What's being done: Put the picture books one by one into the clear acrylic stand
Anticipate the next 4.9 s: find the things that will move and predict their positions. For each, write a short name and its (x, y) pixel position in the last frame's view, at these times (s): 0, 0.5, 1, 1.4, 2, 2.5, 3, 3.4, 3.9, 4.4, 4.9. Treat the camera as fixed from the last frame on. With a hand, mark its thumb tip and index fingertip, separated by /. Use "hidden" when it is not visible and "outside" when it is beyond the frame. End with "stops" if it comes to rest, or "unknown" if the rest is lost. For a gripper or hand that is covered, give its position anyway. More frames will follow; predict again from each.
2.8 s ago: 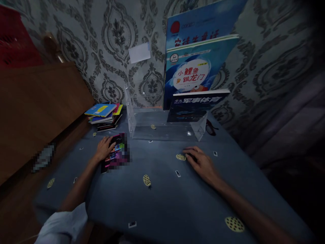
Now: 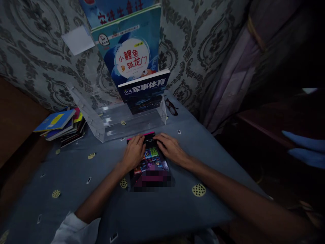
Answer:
left hand: (145, 144)/(147, 137) (149, 141)/(155, 133) (151, 145)/(159, 140) (155, 159)/(164, 154) (161, 184)/(174, 180) (146, 161)/(153, 154) (126, 148)/(131, 142) (125, 164)/(133, 156) (122, 196)/(134, 187) (125, 170)/(131, 159) (124, 150)/(128, 141)
right hand: (158, 142)/(150, 140) (159, 139)/(151, 134) (161, 138)/(152, 132) (159, 140)/(152, 134) (159, 140)/(151, 136) (158, 141)/(151, 137) (155, 144)/(149, 139) (155, 144)/(149, 141) (155, 144)/(149, 141) (137, 154)/(131, 151) (125, 155)/(123, 143)

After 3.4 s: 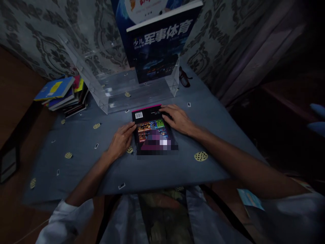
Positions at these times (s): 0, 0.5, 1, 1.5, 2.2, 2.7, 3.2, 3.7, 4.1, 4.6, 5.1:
left hand: (131, 134)/(139, 126) (129, 158)/(141, 151) (132, 138)/(138, 129) (129, 121)/(134, 113) (133, 116)/(137, 108) (136, 117)/(140, 111) (140, 116)/(142, 112) (154, 115)/(156, 108) (156, 113)/(158, 107) (156, 113)/(162, 106) (156, 115)/(165, 109)
right hand: (163, 116)/(156, 112) (162, 116)/(156, 112) (143, 124)/(137, 122) (131, 125)/(128, 114) (134, 127)/(135, 110) (140, 124)/(142, 110) (152, 117)/(154, 107) (156, 115)/(153, 108) unknown

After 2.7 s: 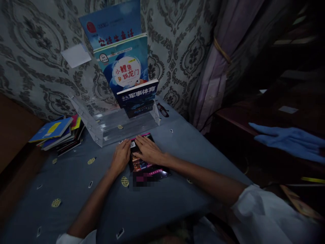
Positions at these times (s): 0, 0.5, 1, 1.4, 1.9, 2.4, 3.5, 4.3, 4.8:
left hand: (129, 147)/(132, 141) (133, 146)/(134, 141) (145, 143)/(145, 137) (146, 141)/(148, 136) (146, 142)/(151, 135) (147, 143)/(154, 138) (147, 148)/(154, 142) (154, 161)/(162, 155) (163, 172)/(167, 162)
right hand: (133, 153)/(134, 140) (143, 146)/(144, 137) (146, 143)/(143, 137) unknown

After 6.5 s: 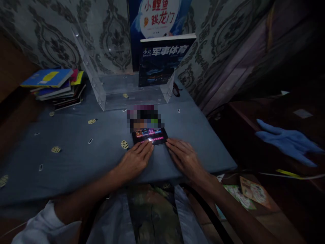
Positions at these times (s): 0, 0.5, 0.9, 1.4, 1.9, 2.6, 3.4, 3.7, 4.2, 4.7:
left hand: (146, 156)/(153, 147) (130, 161)/(140, 150) (131, 158)/(140, 147) (131, 143)/(138, 136) (130, 128)/(136, 124) (131, 128)/(136, 127) (130, 120)/(135, 114) (130, 119)/(134, 114) (130, 119)/(134, 114) (144, 118)/(148, 113)
right hand: (170, 150)/(162, 144) (153, 156)/(143, 150) (143, 151)/(134, 144) (136, 136)/(129, 131) (131, 121)/(125, 119) (132, 122)/(127, 120) (133, 119)/(129, 115) (134, 119)/(132, 114) (153, 116)/(150, 110) (154, 118)/(150, 111)

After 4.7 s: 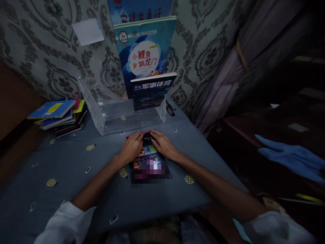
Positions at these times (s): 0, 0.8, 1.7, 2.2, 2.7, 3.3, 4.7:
left hand: (141, 141)/(145, 135) (152, 142)/(157, 137) (157, 159)/(164, 153) (160, 180)/(169, 172) (159, 177)/(167, 169) (147, 145)/(151, 140) (131, 198)/(142, 184)
right hand: (152, 140)/(147, 133) (157, 150)/(150, 142) (164, 169)/(156, 159) (173, 192)/(162, 178) (170, 186)/(160, 174) (151, 152)/(145, 146) (166, 187)/(158, 176)

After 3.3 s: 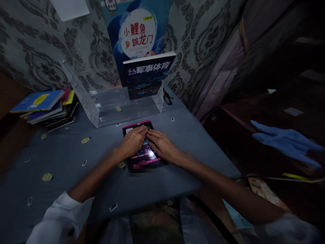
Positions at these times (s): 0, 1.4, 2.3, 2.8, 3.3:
left hand: (144, 135)/(149, 130) (130, 187)/(140, 174) (127, 156)/(127, 143) (126, 146)/(125, 139) (120, 144)/(130, 143)
right hand: (148, 142)/(142, 136) (164, 175)/(155, 165) (160, 151)/(154, 144) (155, 143)/(153, 136) (159, 137)/(146, 132)

